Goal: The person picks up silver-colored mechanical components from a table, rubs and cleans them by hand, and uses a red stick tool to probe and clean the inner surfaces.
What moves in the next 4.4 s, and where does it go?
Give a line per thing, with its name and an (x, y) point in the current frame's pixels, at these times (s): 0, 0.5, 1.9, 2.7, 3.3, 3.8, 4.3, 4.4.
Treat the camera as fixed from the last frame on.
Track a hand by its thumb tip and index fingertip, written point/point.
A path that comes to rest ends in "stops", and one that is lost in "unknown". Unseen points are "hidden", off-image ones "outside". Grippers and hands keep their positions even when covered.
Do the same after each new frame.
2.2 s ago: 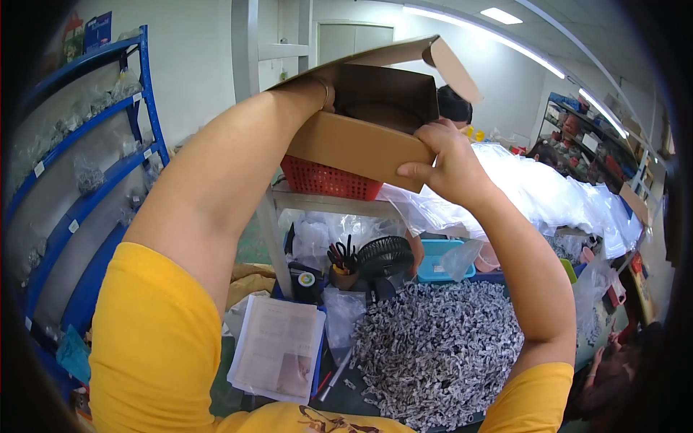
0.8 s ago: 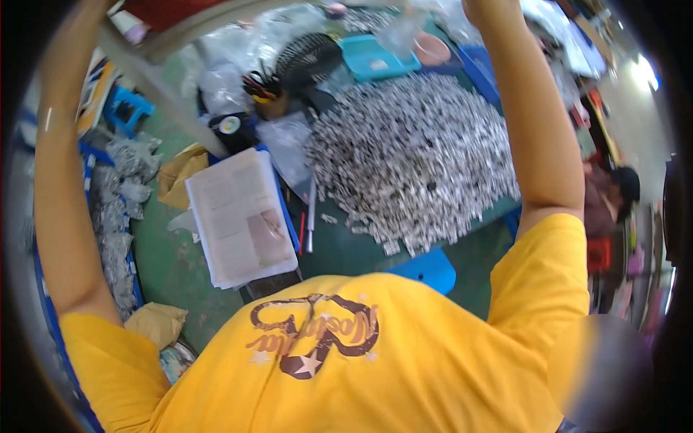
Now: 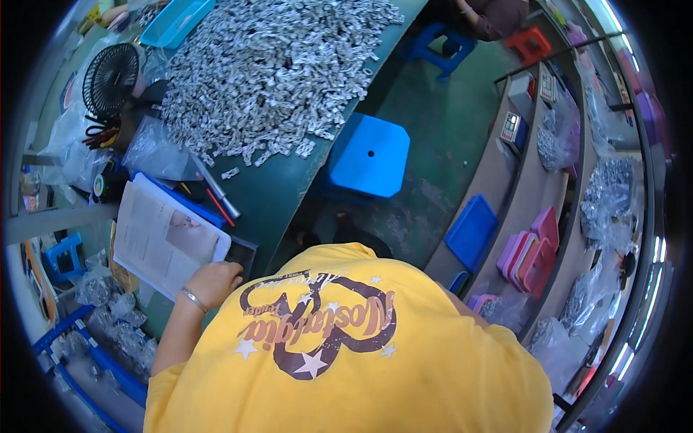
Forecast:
blue plastic stool: (369, 155) (369, 155) (373, 163) (385, 182) (353, 157) stops
open yellow-brown plastic bag: hidden (325, 149) hidden hidden hidden (340, 147) (337, 132) (338, 132)
left hand: (240, 280)/(239, 277) (300, 273)/(299, 274) (376, 216)/(378, 213) (361, 189)/(343, 195) (306, 166)/(287, 170) (324, 162)/(305, 167) (317, 169)/(306, 169) (324, 172)/(310, 173)
right hand: (416, 275)/(408, 286) (431, 262)/(430, 266) (409, 148)/(411, 152) (409, 155)/(408, 156) (326, 140)/(309, 130) (359, 132)/(353, 132) stops

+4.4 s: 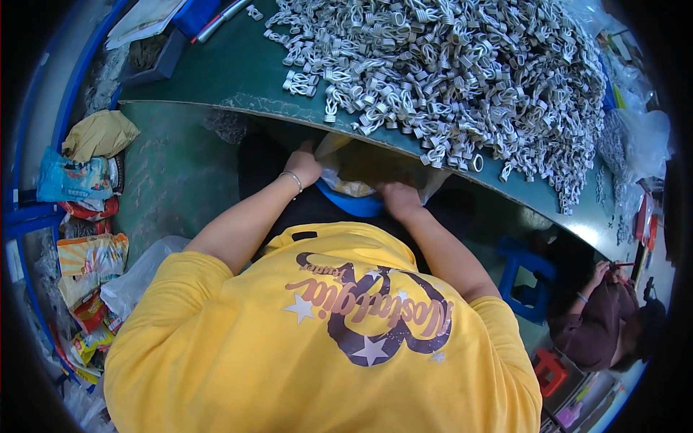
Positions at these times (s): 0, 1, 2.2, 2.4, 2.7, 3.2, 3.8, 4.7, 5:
silver metal ring: (476, 162) (476, 162) (503, 189) (539, 199) (547, 189) stops
silver metal ring: hidden hidden hidden hidden hidden hidden (518, 131) (556, 196) (553, 200)
right hand: (388, 193)/(379, 192) (463, 198)/(468, 189) (516, 198)/(506, 195) (541, 204)/(539, 201) (546, 193)/(551, 193) (498, 141)/(505, 139) (526, 137)/(523, 135) (565, 207)/(569, 194) (560, 207)/(563, 192)

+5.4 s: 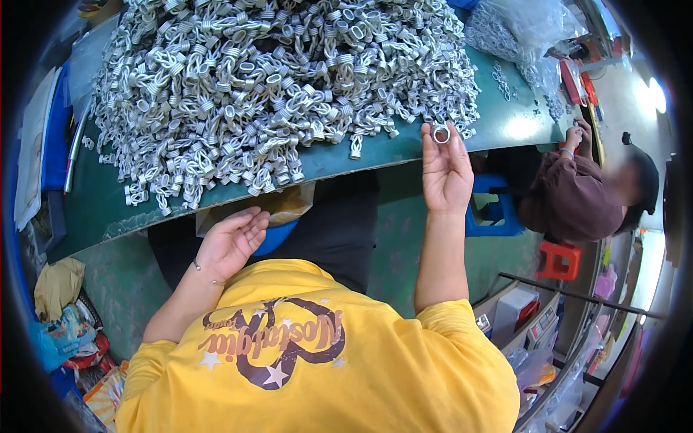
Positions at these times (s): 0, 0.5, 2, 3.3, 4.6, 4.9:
open yellow-brown plastic bag: (263, 206) (255, 210) (265, 205) (243, 215) stops
silver metal ring: (441, 134) (422, 138) (429, 131) stops
left hand: (245, 216)/(255, 210) (205, 227)/(196, 219) (223, 209)/(202, 188) (265, 248)/(258, 228) (259, 250)/(251, 228) (262, 251)/(256, 231)
right hand: (451, 140)/(448, 125) (409, 150)/(416, 143) (312, 198)/(316, 189) (301, 214)/(292, 211) (286, 248)/(302, 219) (279, 256)/(299, 223)

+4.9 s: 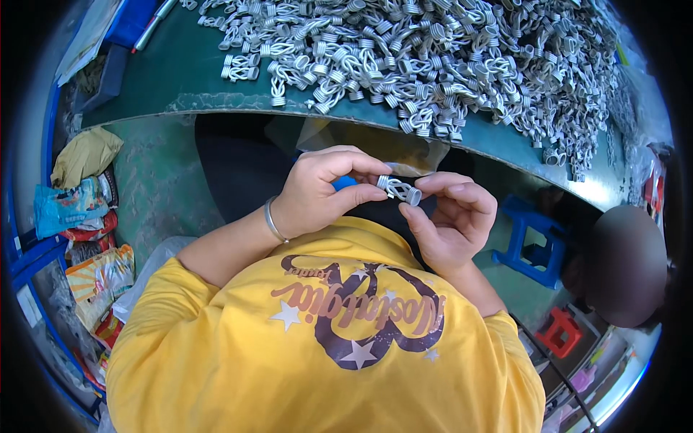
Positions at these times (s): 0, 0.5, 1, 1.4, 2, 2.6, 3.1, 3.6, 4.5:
silver twisted metal component: (400, 191) (362, 144) hidden hidden hidden hidden hidden hidden hidden
silver twisted metal component: hidden (456, 131) (456, 131) (463, 135) (457, 157) (432, 173) (406, 178) hidden hidden
left hand: (378, 195)/(385, 170) (355, 153)/(353, 142) (350, 175)/(349, 157) (403, 188)/(410, 174) (425, 162)/(433, 150) (416, 176)/(422, 157) (382, 185)/(390, 162) (349, 142)/(355, 136) (403, 196)/(407, 175)
right hand: (401, 209)/(453, 185) (454, 160)/(467, 155) (469, 152)/(479, 139) (473, 153)/(481, 144) (485, 159)/(475, 154) (456, 174)/(450, 167) (421, 201)/(463, 175) (454, 149)/(468, 139) (449, 167)/(438, 165)

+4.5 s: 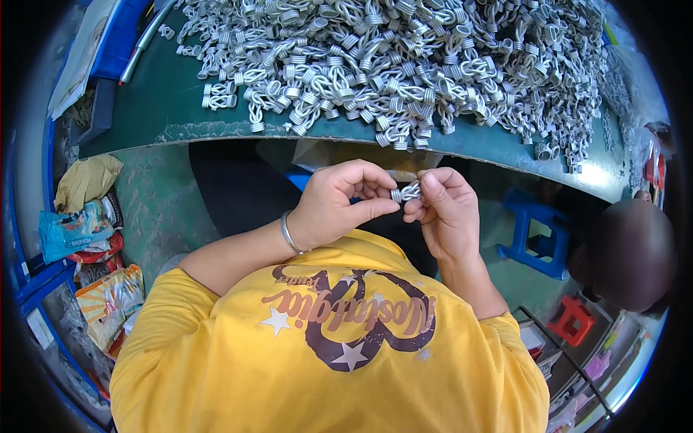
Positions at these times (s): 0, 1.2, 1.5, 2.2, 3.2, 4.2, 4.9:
silver twisted metal component: (407, 193) (382, 182) hidden hidden hidden hidden hidden
silver twisted metal component: hidden hidden hidden (403, 140) (399, 183) (393, 186) (363, 159)
left hand: (389, 207)/(392, 186) (365, 193)/(367, 176) (351, 165)/(350, 152) (391, 168)/(408, 160) (384, 190)/(385, 172) (384, 201)/(388, 175) (355, 163)/(357, 157)
right hand: (433, 174)/(423, 173) (410, 190)/(423, 177) (424, 157)/(433, 150) (397, 152)/(407, 142) (427, 183)/(419, 170) (409, 192)/(413, 179) (424, 171)/(435, 165)

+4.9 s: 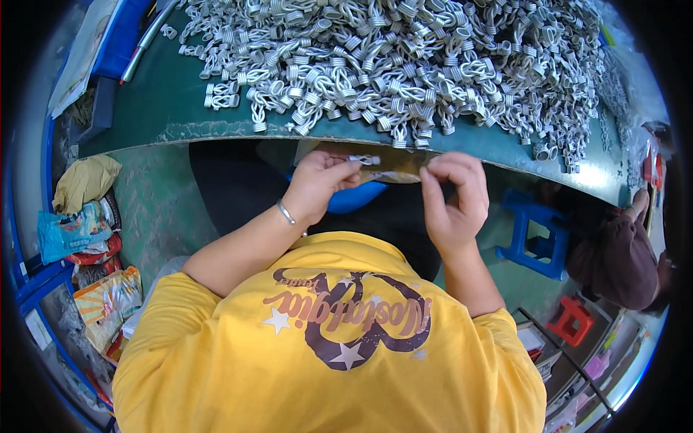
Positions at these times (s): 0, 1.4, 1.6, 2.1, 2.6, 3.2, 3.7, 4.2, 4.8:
silver twisted metal component: hidden (422, 175) (421, 179) (421, 189) (414, 196) (425, 201) (427, 183) (425, 187) (453, 184)
left hand: (356, 164)/(357, 158) (407, 185)/(411, 161) (398, 187)/(404, 165) (394, 195)/(398, 181) (397, 193)/(397, 180) outside outside outside (439, 224)/(467, 296)
right hand: (425, 171)/(435, 166) (432, 184)/(440, 168) (434, 194)/(469, 175) (430, 199)/(470, 175) (419, 213)/(465, 188) (436, 213)/(489, 185) (435, 196)/(483, 177) (435, 198)/(485, 174) (457, 193)/(488, 166)

